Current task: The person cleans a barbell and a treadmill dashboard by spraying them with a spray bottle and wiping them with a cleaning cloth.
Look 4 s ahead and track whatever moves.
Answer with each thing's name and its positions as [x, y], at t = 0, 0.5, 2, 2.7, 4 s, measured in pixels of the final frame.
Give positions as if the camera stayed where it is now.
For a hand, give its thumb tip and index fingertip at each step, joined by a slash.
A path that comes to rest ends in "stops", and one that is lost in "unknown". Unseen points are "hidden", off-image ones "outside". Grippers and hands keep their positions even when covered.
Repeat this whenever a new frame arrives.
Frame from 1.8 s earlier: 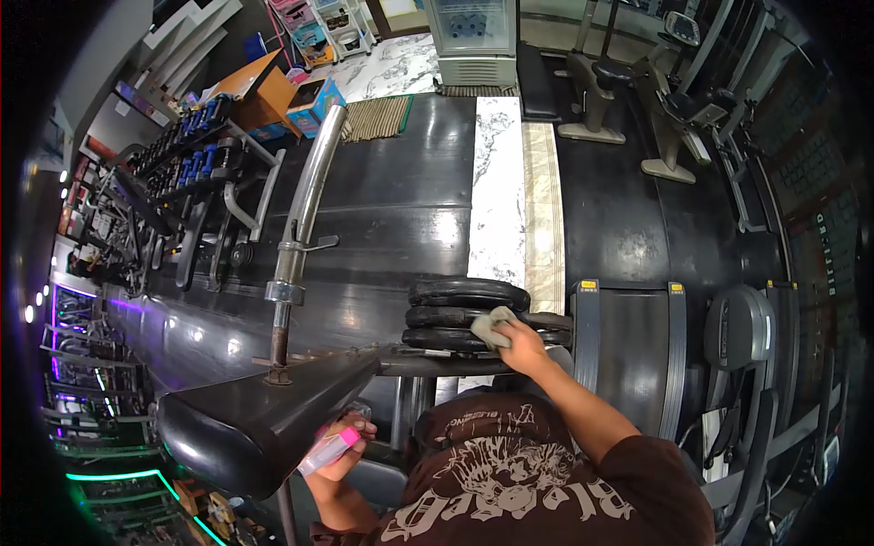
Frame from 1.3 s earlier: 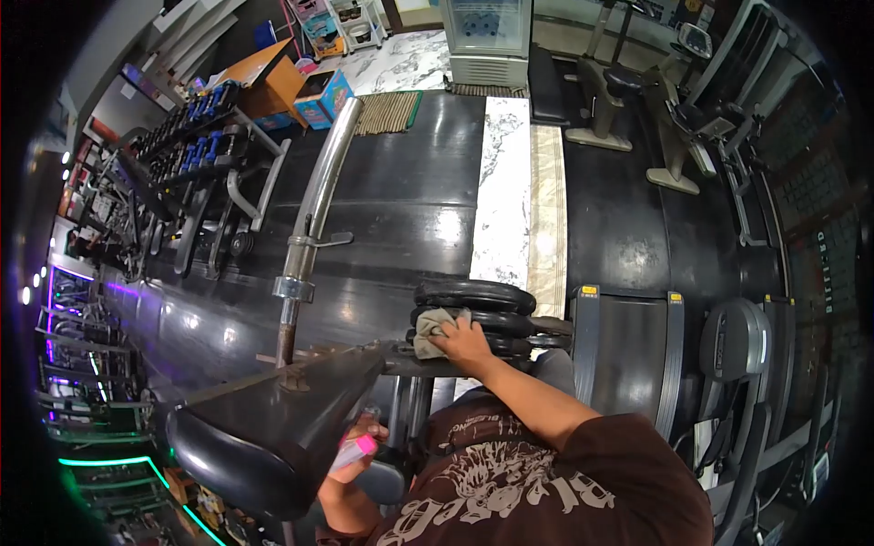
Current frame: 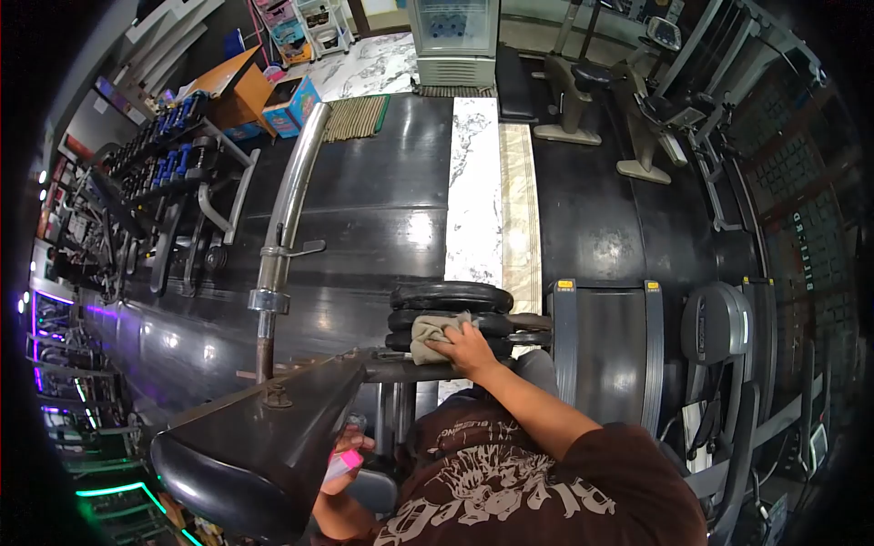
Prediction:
gray-beige cleaning cloth: [433, 337] [530, 348] [417, 295] [521, 313] [429, 302]
right hand: [451, 353]/[427, 341] [540, 353]/[538, 336] [438, 316]/[417, 295] [526, 327]/[522, 306] [451, 324]/[430, 305]

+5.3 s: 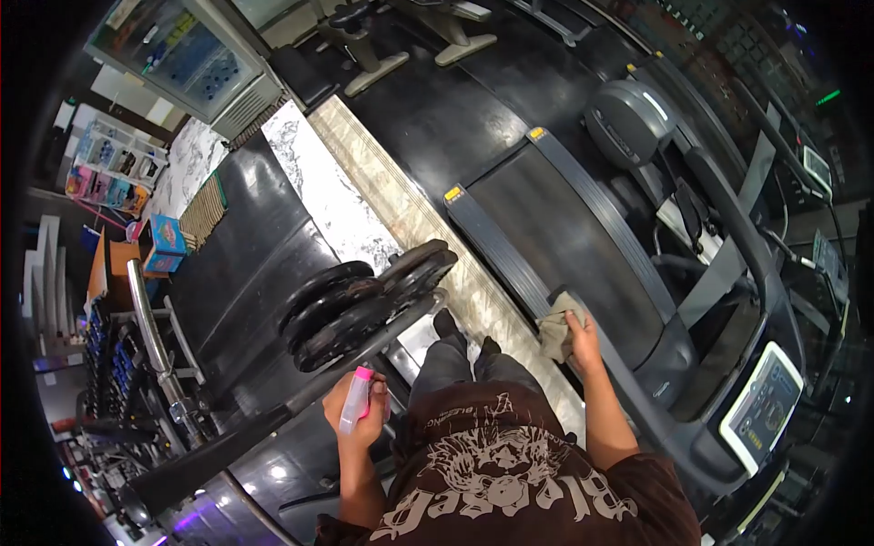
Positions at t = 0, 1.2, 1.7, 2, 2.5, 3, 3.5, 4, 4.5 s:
gray-beige cleaning cloth: [559, 329] [614, 337] [598, 307] [566, 276] [589, 312] [615, 361] [560, 300] [628, 387] [587, 327]
clear spray bottle with pink nozzle: [359, 396] [536, 299] [529, 281] [533, 299] [568, 352] [557, 393] [536, 418] [558, 396] [526, 384]
left hand: [379, 382]/[377, 377] [550, 300]/[546, 297] [541, 285]/[541, 277] [546, 302]/[544, 294] [581, 351]/[577, 343] [570, 390]/[566, 386] [550, 413]/[545, 408] [570, 396]/[566, 389] [541, 382]/[535, 376]
right hand: [568, 312]/[564, 311] [619, 333]/[630, 330] [594, 314]/[603, 302] [569, 284]/[570, 273] [594, 325]/[596, 311] [618, 370]/[621, 360] [566, 299]/[567, 292] [628, 393]/[633, 382] [590, 334]/[593, 322]

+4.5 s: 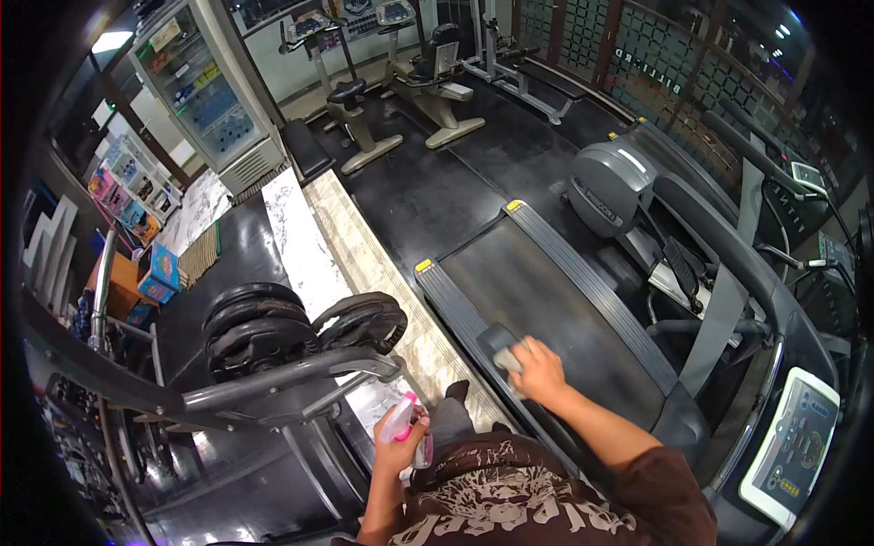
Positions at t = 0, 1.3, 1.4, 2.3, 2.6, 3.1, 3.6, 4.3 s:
gray-beige cleaning cloth: [508, 360] [508, 366] [497, 342] [558, 441] [468, 354] [463, 333] [537, 392] [474, 328]
clear spray bottle with pink nozzle: [404, 420] [432, 452] [426, 463] [458, 426] [406, 387] [360, 386] [367, 348] [378, 367]
left hand: [426, 421]/[420, 413] [455, 451]/[447, 443] [449, 462]/[441, 455] [478, 428]/[474, 419] [429, 389]/[422, 379] [379, 385]/[375, 380] [386, 351]/[382, 342] [397, 369]/[393, 359]
right hand: [514, 371]/[514, 351] [514, 376]/[518, 359] [497, 344]/[504, 327] [566, 454]/[562, 442] [470, 364]/[470, 359] [470, 333]/[469, 318] [536, 412]/[544, 395] [481, 335]/[480, 317]

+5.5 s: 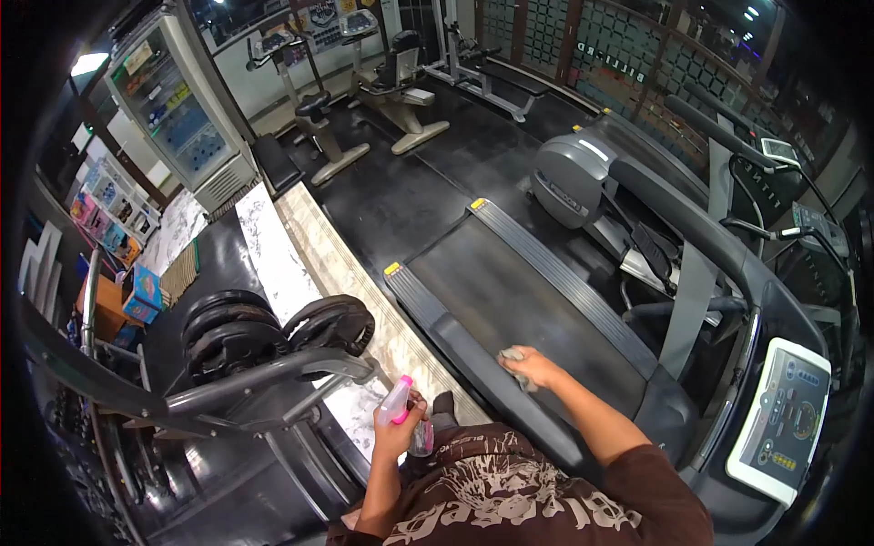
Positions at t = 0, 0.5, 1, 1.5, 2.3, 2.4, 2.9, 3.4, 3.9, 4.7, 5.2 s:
gray-beige cleaning cloth: [516, 363] [591, 426] [491, 335] [539, 385] [568, 408] [532, 374] [502, 346] [640, 459] [589, 421] [481, 333] [558, 400]
clear spray bottle with pink nozzle: [402, 404] [449, 426] [401, 391] [450, 413] [445, 443] [434, 431] [443, 441] [551, 462] [509, 483] [424, 433] [422, 395]
left hand: [423, 404]/[417, 396] [469, 427]/[463, 419] [424, 386]/[416, 379] [474, 413]/[467, 404] [466, 442]/[459, 436] [455, 430]/[448, 424] [465, 438]/[457, 431] [569, 462]/[566, 455] [530, 478]/[523, 473] [447, 429]/[440, 422] [447, 394]/[439, 387]
right hand: [499, 359]/[504, 364] [575, 419]/[577, 420] [477, 330]/[483, 331] [525, 381]/[526, 381] [553, 401]/[553, 401] [517, 366]/[518, 366] [489, 342]/[491, 344] [629, 459]/[629, 459] [578, 418]/[581, 419] [469, 326]/[469, 321] [546, 394]/[544, 385]

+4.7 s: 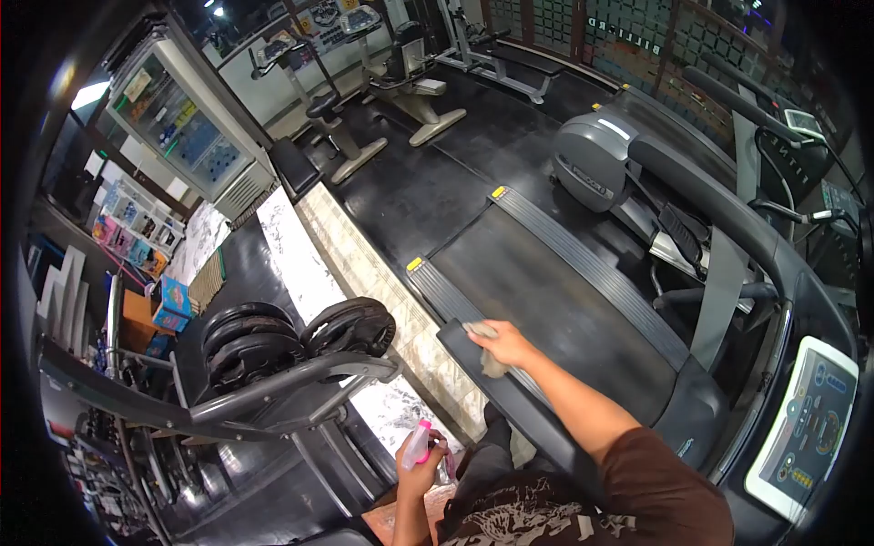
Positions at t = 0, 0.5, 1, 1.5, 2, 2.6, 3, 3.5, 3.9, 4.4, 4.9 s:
gray-beige cleaning cloth: [485, 343] [566, 413] [420, 328] [480, 392] [484, 396] [553, 465] [607, 507] [683, 539] [667, 521] [652, 507] [582, 443]
clear spray bottle with pink nozzle: [421, 448] [417, 411] [384, 428] [375, 441] [407, 456] [483, 535] [518, 544] [544, 527] [554, 519] [538, 490] [451, 447]
left hand: [444, 445]/[438, 437] [442, 411]/[435, 404] [407, 422]/[399, 415] [396, 438]/[389, 432] [431, 454]/[423, 445] [508, 533]/[501, 526] [541, 543]/[536, 534] [563, 529]/[561, 519] [571, 521]/[569, 513] [558, 492]/[554, 481] [473, 449]/[467, 438]
right hand: [471, 337]/[474, 329] [554, 407]/[553, 397] [422, 352]/[419, 345] [473, 438]/[480, 434] [483, 435]/[485, 422] [552, 501]/[556, 493] [599, 543]/[603, 538] outside [642, 533]/[653, 515] [630, 499]/[638, 485] [567, 437]/[568, 424]

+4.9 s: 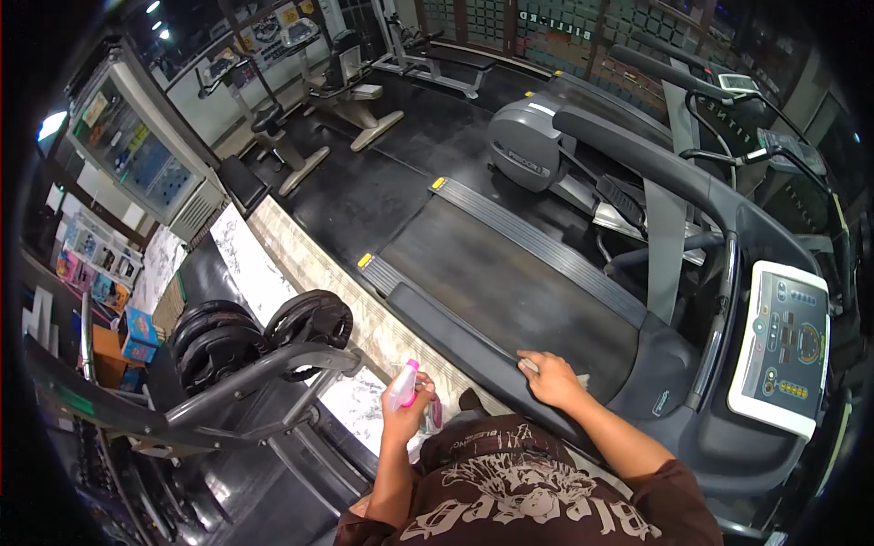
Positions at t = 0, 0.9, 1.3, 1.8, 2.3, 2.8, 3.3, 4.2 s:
gray-beige cleaning cloth: [538, 371] [409, 282] [446, 306] [551, 376] [642, 433] [707, 468] [694, 418] [713, 379]
clear spray bottle with pink nozzle: [408, 388] [349, 432] [380, 401] [493, 427] [581, 456] [604, 457] stops
left hand: [430, 387]/[423, 377] [365, 424]/[359, 420] [400, 395]/[393, 391] [515, 425]/[508, 417] [601, 454]/[595, 444] [619, 460]/[616, 449] [615, 459]/[612, 451] [615, 458]/[616, 442]
right hand: [521, 366]/[521, 356] [391, 279]/[399, 279] [434, 304]/[441, 305] [545, 381]/[550, 379] [639, 451]/[642, 428] [701, 481]/[704, 456] [693, 430]/[696, 412] [708, 378]/[712, 363]

